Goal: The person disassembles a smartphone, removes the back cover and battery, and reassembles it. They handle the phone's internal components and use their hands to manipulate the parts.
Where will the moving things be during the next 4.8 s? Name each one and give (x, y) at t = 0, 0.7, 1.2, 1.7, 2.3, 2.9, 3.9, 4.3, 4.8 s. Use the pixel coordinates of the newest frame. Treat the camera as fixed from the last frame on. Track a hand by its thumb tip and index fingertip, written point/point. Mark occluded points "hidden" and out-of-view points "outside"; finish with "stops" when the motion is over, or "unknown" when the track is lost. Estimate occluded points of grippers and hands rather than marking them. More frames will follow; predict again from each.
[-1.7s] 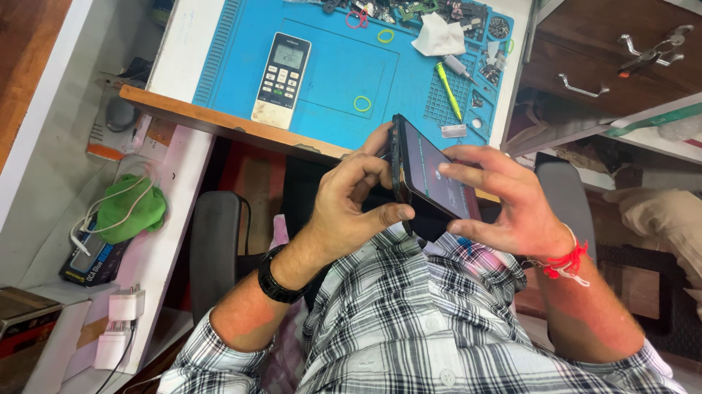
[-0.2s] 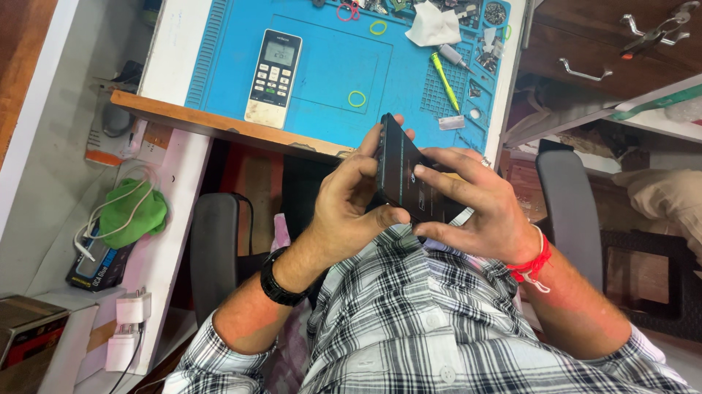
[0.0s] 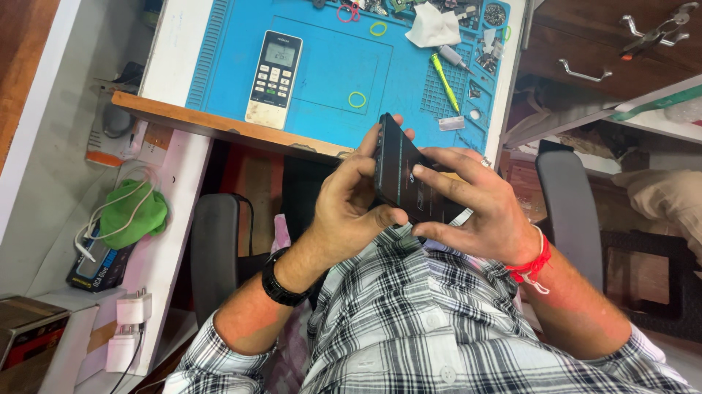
black smartphone with open back: (415, 177) (409, 175) (405, 175) (401, 175) (364, 179) (354, 171) (354, 165) (352, 184) (385, 193)
left hand: (404, 224)/(397, 181) (394, 220)/(388, 171) (393, 221)/(389, 172) (388, 213)/(391, 159) (324, 145)/(357, 142) (296, 130)/(331, 126) (295, 127)/(330, 119) (267, 153)/(317, 158) (290, 130)/(340, 188)
right hand: (414, 239)/(416, 169) (409, 238)/(409, 167) (406, 239)/(405, 168) (405, 231)/(403, 167) (368, 231)/(367, 176) (422, 211)/(417, 178) (413, 203)/(408, 188) (402, 225)/(404, 205) (460, 193)/(450, 190)

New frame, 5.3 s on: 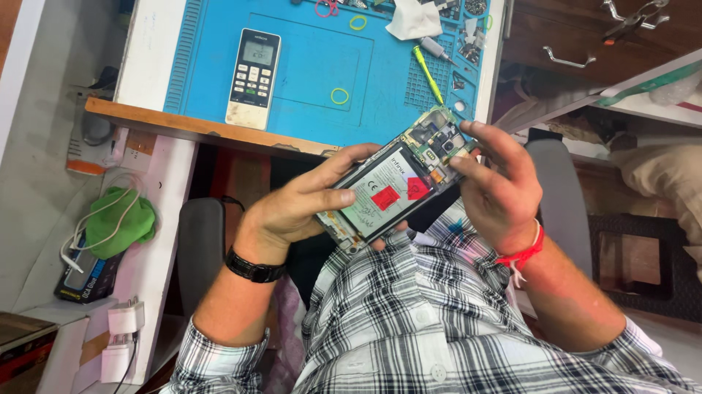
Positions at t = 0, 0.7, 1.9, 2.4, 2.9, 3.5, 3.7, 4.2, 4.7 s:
black smartphone with open back: (395, 180) (406, 167) (388, 187) (389, 189) (390, 191) (390, 192) (387, 190) (380, 187) (354, 166)
left hand: (354, 193)/(390, 150) (389, 179)/(402, 146) (359, 153)/(407, 162) (354, 152)/(409, 163) (365, 157)/(403, 168) (380, 157)/(402, 167) (373, 157)/(398, 169) (364, 151)/(395, 150) (320, 129)/(340, 94)
right hand: (470, 163)/(457, 158) (446, 148)/(465, 101) (422, 147)/(427, 128) (423, 148)/(427, 131) (418, 149)/(426, 121) (415, 151)/(426, 120) (414, 148)/(416, 139) (402, 143)/(413, 125) (337, 221)/(357, 147)

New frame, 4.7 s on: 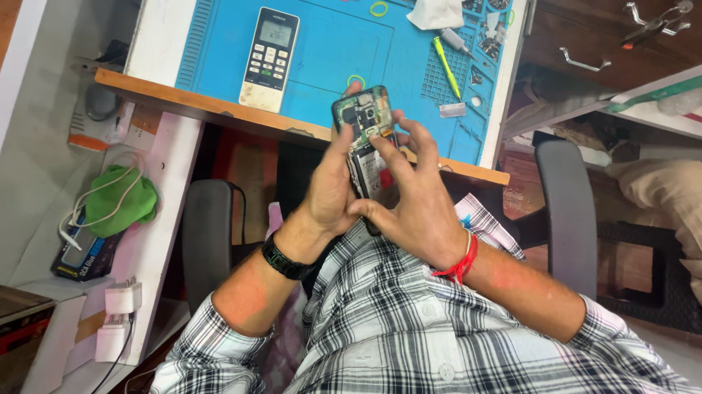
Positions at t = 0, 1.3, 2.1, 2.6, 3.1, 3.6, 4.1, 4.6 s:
black smartphone with open back: (371, 156) (366, 162) (371, 167) (371, 167) (371, 167) (370, 166) (366, 148) (321, 144)
left hand: (340, 116)/(361, 82) (369, 148)/(341, 98) (370, 142)/(339, 99) (370, 139)/(339, 99) (371, 139)/(340, 100) (369, 139)/(338, 99) (348, 120)/(323, 87) (304, 125)/(322, 89)
right hand: (349, 211)/(376, 137) (392, 193)/(388, 165) (398, 169)/(391, 166) (398, 167)/(392, 165) (398, 167)/(392, 164) (397, 169)/(387, 161) (394, 170)/(400, 147) (359, 205)/(358, 166)

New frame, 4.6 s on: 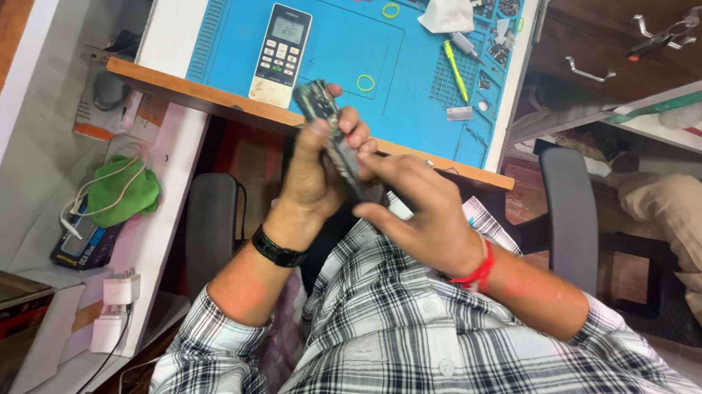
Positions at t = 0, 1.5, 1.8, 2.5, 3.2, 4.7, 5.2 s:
black smartphone with open back: (335, 142) (348, 181) (353, 183) (355, 186) (361, 195) (367, 208) (369, 207)
left hand: (319, 123)/(337, 88) (317, 171)/(356, 125) (328, 175)/(364, 126) (335, 173)/(367, 126) (346, 188)/(378, 138) (352, 198)/(392, 156) (351, 198)/(390, 155)
right hand: (369, 204)/(370, 165) (363, 210)/(355, 183) (369, 206)/(362, 185) (374, 202)/(375, 163) (385, 174)/(379, 164) (389, 208)/(389, 182) (387, 208)/(384, 184)

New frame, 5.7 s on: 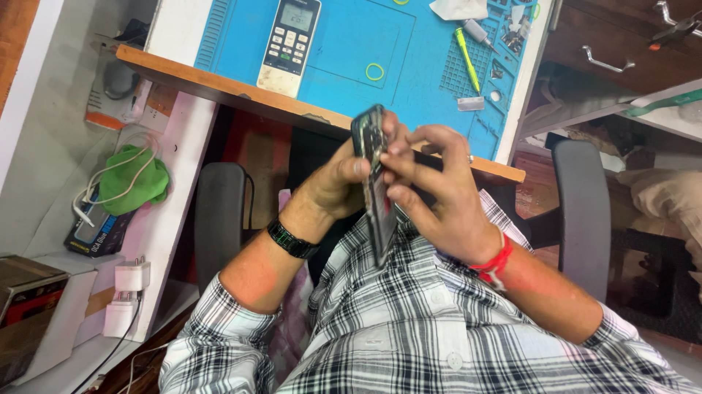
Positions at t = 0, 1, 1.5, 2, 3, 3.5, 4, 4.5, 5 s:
black smartphone with open back: (374, 186) (372, 152) (371, 153) (372, 152) (373, 151) (373, 151) (369, 142) stops
left hand: (362, 168)/(387, 134) (378, 126)/(353, 92) (371, 116)/(355, 97) (369, 114)/(355, 101) (369, 113)/(356, 101) (370, 115)/(356, 100) (370, 119)/(355, 104) (366, 119)/(354, 109) (366, 121)/(354, 112)
right hand: (388, 193)/(386, 156) (389, 164)/(384, 137) (398, 154)/(392, 148) (397, 149)/(392, 147) (398, 150)/(393, 146) (397, 153)/(393, 149) stops

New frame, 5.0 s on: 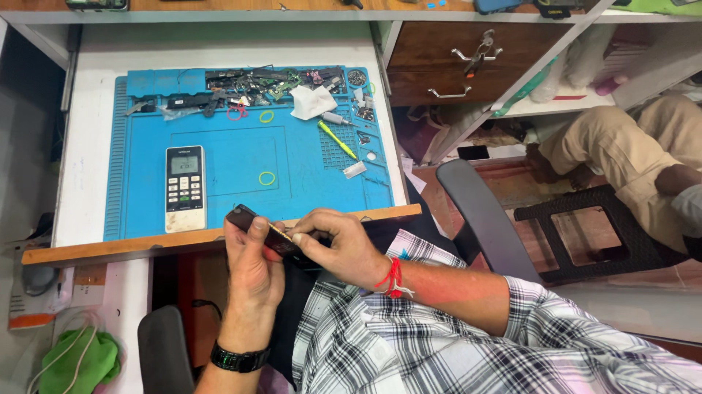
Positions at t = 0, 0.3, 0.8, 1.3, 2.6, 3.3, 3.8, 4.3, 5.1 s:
black smartphone with open back: (274, 238) (275, 239) (273, 238) (282, 243) (271, 231) (257, 231) (275, 235) (281, 238) (290, 246)
yellow-green rubber band: (267, 178) (267, 178) (267, 178) (267, 178) hidden hidden hidden (288, 157) (302, 174)
left hand: (259, 221)/(251, 215) (259, 220)/(250, 215) (260, 221)/(249, 216) (263, 217)/(249, 208) (259, 218)/(245, 194) (242, 217)/(237, 200) (261, 220)/(259, 205) (272, 224)/(268, 202) (278, 230)/(277, 208)
right hand: (299, 238)/(295, 235) (299, 238)/(295, 235) (298, 239)/(294, 235) (301, 233)/(297, 231) (280, 219)/(274, 203) (265, 185)/(263, 178) (271, 198)/(262, 186) (344, 120)/(290, 116) (301, 174)/(273, 179)

